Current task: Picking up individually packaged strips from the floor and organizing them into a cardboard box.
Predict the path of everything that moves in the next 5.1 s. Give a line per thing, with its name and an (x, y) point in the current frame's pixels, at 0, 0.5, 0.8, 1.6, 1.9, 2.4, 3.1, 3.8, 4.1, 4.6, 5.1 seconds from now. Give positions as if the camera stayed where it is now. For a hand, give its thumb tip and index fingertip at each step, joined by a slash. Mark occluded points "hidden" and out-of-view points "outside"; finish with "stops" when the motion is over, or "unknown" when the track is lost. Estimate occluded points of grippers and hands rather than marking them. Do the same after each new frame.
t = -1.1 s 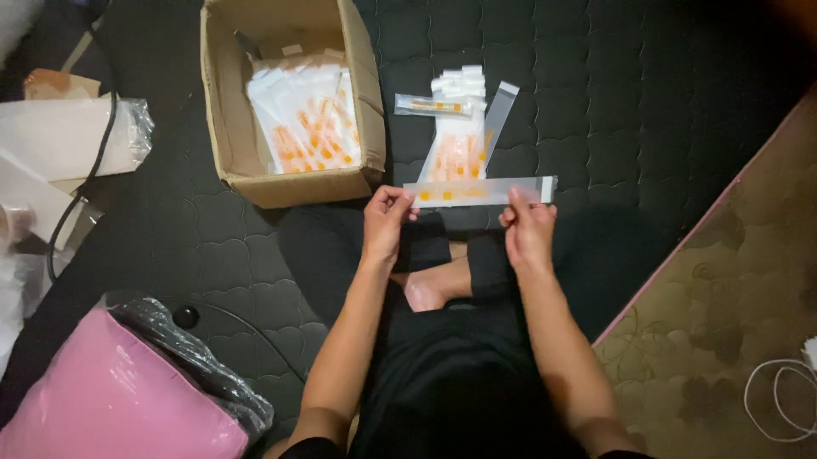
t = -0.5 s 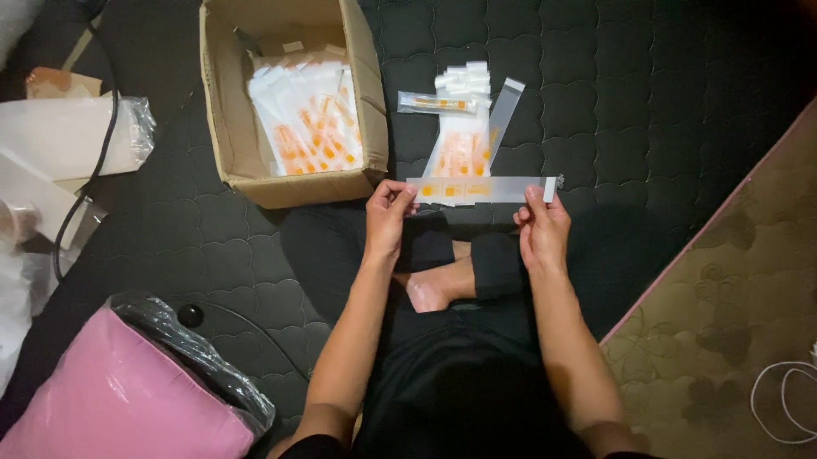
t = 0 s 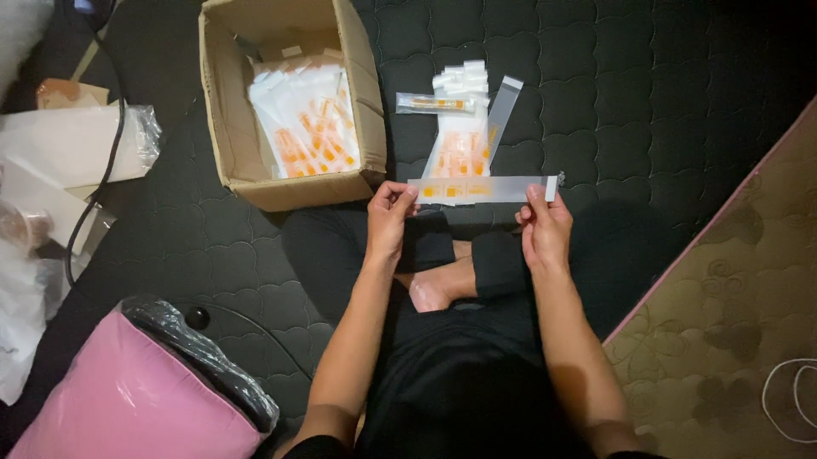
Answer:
translucent plastic sleeve with orange print: (483, 190) (494, 198) (458, 216) (465, 187) (466, 185) (466, 183) (475, 205) (468, 187) (465, 182) (467, 184) (489, 176)
left hand: (414, 190)/(413, 191) (440, 247)/(440, 240) (468, 187)/(469, 187) (478, 121)/(471, 129) (480, 119)/(474, 126) (481, 119)/(473, 125) (475, 213)/(468, 206) (485, 113)/(487, 119) (478, 100)/(481, 104) (481, 106)/(481, 109) (454, 110)/(454, 108)
right hand: (532, 188)/(533, 188) (523, 170)/(525, 165) (460, 204)/(463, 195) (463, 247)/(466, 239) (466, 253)/(465, 245) (467, 250)/(463, 246) (504, 192)/(478, 194) (487, 196)/(462, 195) (483, 237)/(459, 238) (480, 243)/(459, 246) (515, 225)/(523, 223)

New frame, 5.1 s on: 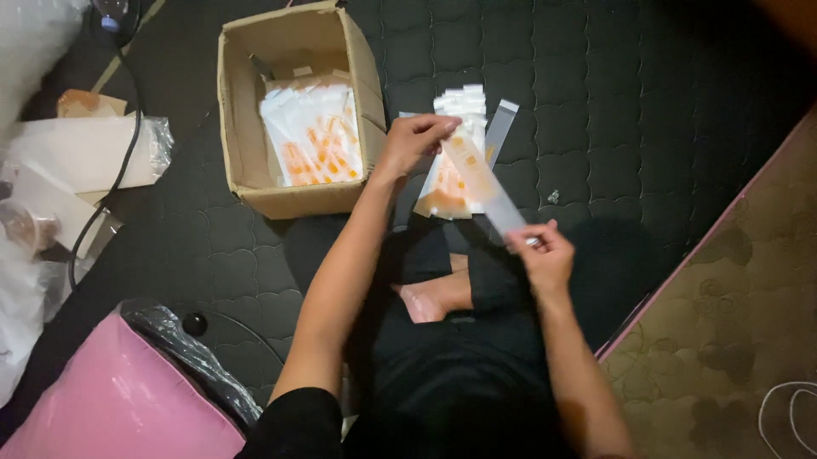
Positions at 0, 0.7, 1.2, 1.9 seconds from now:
translucent plastic sleeve with orange print: (486, 187) (477, 202) (483, 192) (478, 194)
left hand: (454, 124)/(454, 122) (452, 201)/(452, 202) (415, 190)/(416, 189) (411, 192)/(410, 193)
right hand: (512, 236)/(519, 233) (452, 191)/(447, 197) (527, 181)/(515, 178) (535, 183)/(526, 180)

